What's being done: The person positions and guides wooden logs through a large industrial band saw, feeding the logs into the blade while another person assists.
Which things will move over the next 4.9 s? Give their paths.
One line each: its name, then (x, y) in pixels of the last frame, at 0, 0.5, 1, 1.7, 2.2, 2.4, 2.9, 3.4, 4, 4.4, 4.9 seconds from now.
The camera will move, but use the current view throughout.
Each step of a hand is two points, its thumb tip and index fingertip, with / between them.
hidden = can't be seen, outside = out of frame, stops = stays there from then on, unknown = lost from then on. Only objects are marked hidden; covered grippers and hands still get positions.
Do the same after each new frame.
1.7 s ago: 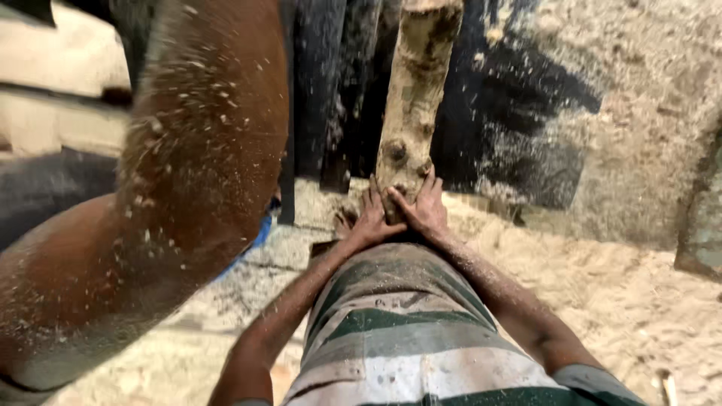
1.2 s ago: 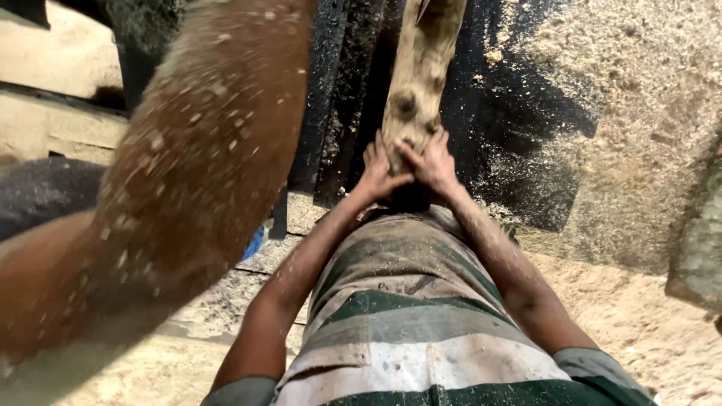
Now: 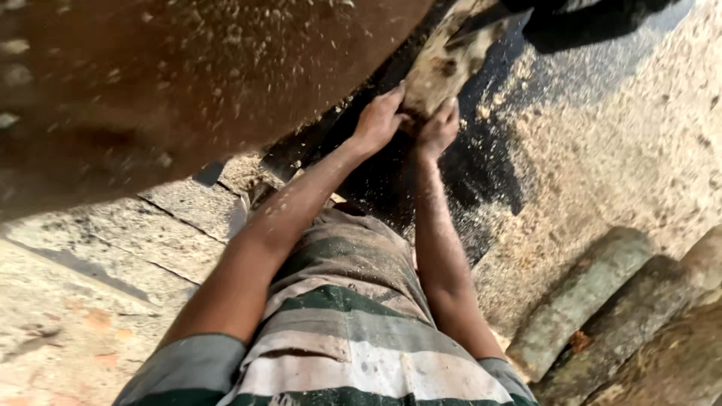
pale knotty log: (451, 51) (476, 76) (500, 100) (365, 203) (344, 178) (341, 163) (338, 144) (355, 119) (391, 87) hidden hidden
left hand: (403, 117)/(399, 81) (357, 196)/(359, 151) (240, 278)/(230, 263) (271, 297)/(277, 271) (237, 269)/(258, 250) (249, 248)/(268, 225) (256, 238)/(264, 213) (285, 198)/(289, 169) (349, 104)/(355, 73) (242, 246)/(251, 231) (139, 303)/(132, 284)
right hand: (448, 101)/(451, 98) (555, 41)/(549, 56) (449, 209)/(472, 205) (310, 232)/(371, 232) (282, 210)/(348, 209) (292, 181)/(357, 182) (318, 217)/(328, 199) (346, 185)/(349, 171) (376, 225)/(394, 212) (322, 272)/(338, 252) (428, 380)/(448, 383)

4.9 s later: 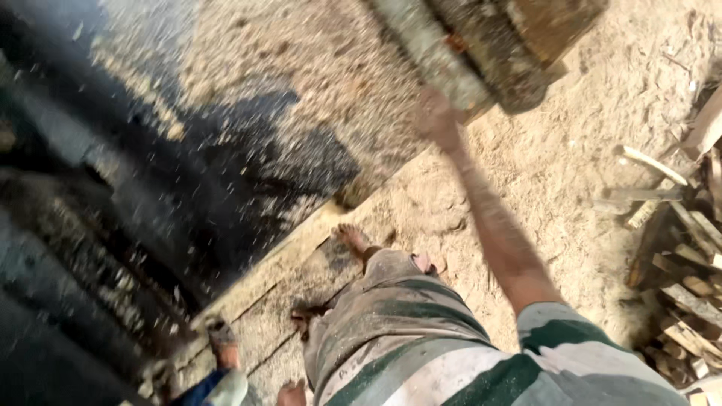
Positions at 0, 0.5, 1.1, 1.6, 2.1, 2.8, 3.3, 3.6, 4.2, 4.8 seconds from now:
grey-green barked log: (423, 45) (423, 45) (423, 45) (348, 8) (305, 37) (213, 147) (221, 179) (237, 209) (216, 179) (133, 90)
thick brown log with orange patches: (553, 25) (512, 30) (471, 33) outside stops
left hand: (301, 361)/(290, 363) (275, 327)/(263, 323) (290, 269)/(281, 266) (353, 114)/(310, 127) (361, 112)/(300, 117) (306, 182)/(281, 187) (327, 222)/(319, 218) (362, 260)/(327, 254) (339, 239)/(316, 241) (270, 148)/(245, 166)
right hand: (409, 107)/(420, 81) (546, 3)/(563, 6) (473, 35)/(523, 24) (450, 80)/(449, 78) (402, 106)/(398, 105) (270, 181)/(267, 131) (287, 226)/(296, 169) (330, 273)/(322, 211) (306, 243)/(304, 190) (231, 154)/(231, 97)

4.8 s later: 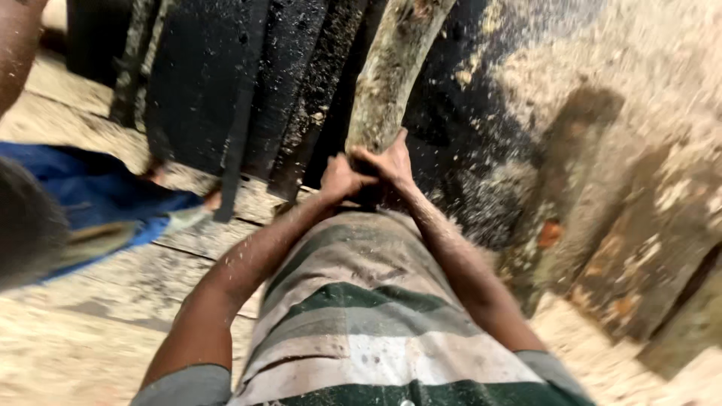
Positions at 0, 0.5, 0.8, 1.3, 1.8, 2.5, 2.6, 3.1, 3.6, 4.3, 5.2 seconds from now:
grey-green barked log: (389, 68) (405, 36) (405, 25) outside outside (394, 194) (384, 222) (335, 229) (352, 180) (375, 122) (395, 101)
left hand: (377, 184)/(347, 165) (404, 112)/(356, 104) (406, 93)/(358, 98) (377, 133)/(347, 122) (300, 256)/(289, 258) (376, 317)/(354, 268) (358, 334)/(336, 284) (306, 354)/(286, 298) (323, 290)/(296, 242) (367, 192)/(337, 143) (345, 138)/(352, 115)
right hand: (358, 154)/(403, 132) (393, 87)/(417, 75) (413, 91)/(409, 85) (445, 8)/(443, 8) (465, 121)/(504, 113) (377, 240)/(394, 234) (354, 264)/(388, 259) (306, 307)/(342, 284) (325, 248)/(358, 236) (366, 143)/(395, 141) (400, 116)/(414, 112)

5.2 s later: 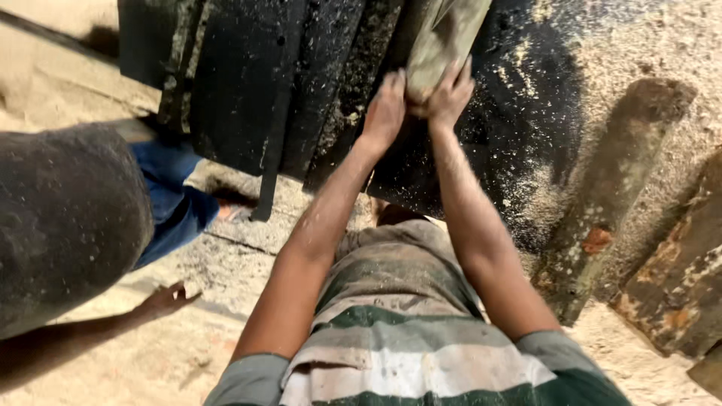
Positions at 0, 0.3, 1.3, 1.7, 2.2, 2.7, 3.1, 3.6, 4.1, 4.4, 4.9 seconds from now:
grey-green barked log: (446, 45) outside (459, 128) (362, 207) (350, 145) (357, 116) (357, 75) (364, 56) hidden hidden hidden
dark log with orange knot: (609, 203) (609, 203) (609, 203) (609, 203) (609, 203) (609, 203) (609, 203) (609, 203) (501, 213) (471, 207) (389, 254)
left hand: (392, 99)/(398, 70) (390, 167)/(391, 147) (350, 293)/(346, 276) (340, 322)/(331, 286) (323, 258)/(317, 225) (327, 201)/(326, 177) (334, 141)/(329, 119) (323, 95)/(313, 75) (417, 310)/(409, 290) (448, 325)/(447, 310) (360, 402)/(320, 351)
right hand: (453, 63)/(469, 55) outside (439, 132)/(493, 110) (335, 237)/(389, 216) (327, 160)/(383, 140) (367, 164)/(375, 147) (374, 108)/(382, 95) (583, 230)/(616, 234) (497, 260)/(525, 243) (447, 297)/(490, 276) (377, 355)/(359, 331)

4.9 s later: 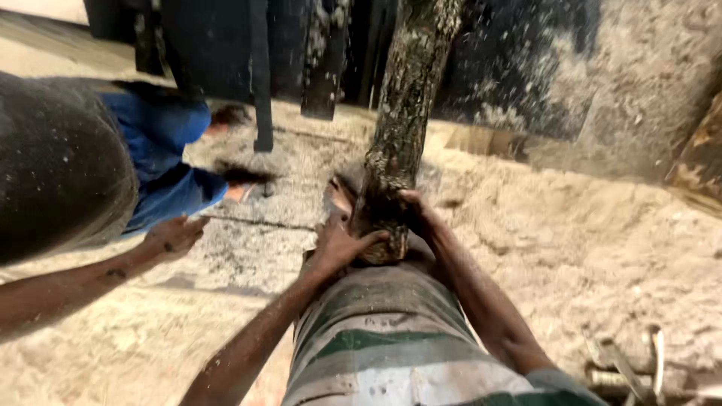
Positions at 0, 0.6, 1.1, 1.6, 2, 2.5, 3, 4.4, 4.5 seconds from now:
dark log with orange knot: (406, 118) (382, 72) (367, 35) outside outside outside outside outside outside
left hand: (386, 241)/(342, 211) (379, 208)/(349, 186) (373, 181)/(347, 160) (396, 107)/(359, 97) (419, 26)/(379, 21) outside outside (368, 170)/(358, 163) (380, 171)/(369, 159)
right hand: (401, 192)/(380, 190) (361, 164)/(392, 147) (357, 133)/(386, 115) (381, 45)/(410, 32) outside outside outside (585, 51)/(630, 70) (566, 58)/(595, 65)

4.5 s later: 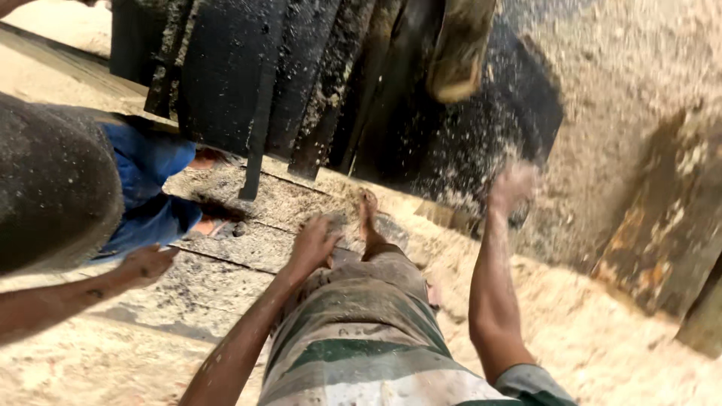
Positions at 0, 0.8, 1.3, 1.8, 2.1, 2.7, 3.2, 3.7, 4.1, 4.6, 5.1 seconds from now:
dark log with orange knot: (463, 45) (341, 192) (361, 135) (382, 89) (382, 83) (366, 75) (394, 34) (413, 27) (421, 34) (431, 41) (399, 143)
left hand: (341, 233)/(332, 220) (354, 292)/(341, 244) (358, 250)/(331, 210) (371, 208)/(343, 159) (383, 166)/(350, 118) (343, 175)/(342, 134) (362, 115)/(368, 73) (352, 167)/(355, 154) (332, 204)/(330, 199) (324, 241)/(321, 231) (343, 277)/(324, 232)
right hand: (509, 158)/(533, 166) (342, 240)/(383, 214) (357, 192)/(389, 179) (372, 150)/(403, 142) (380, 105)/(411, 100) (380, 133)/(390, 123) (407, 76)/(413, 71) (437, 17)/(439, 15) outside (442, 123)/(456, 111) (371, 163)/(421, 146)

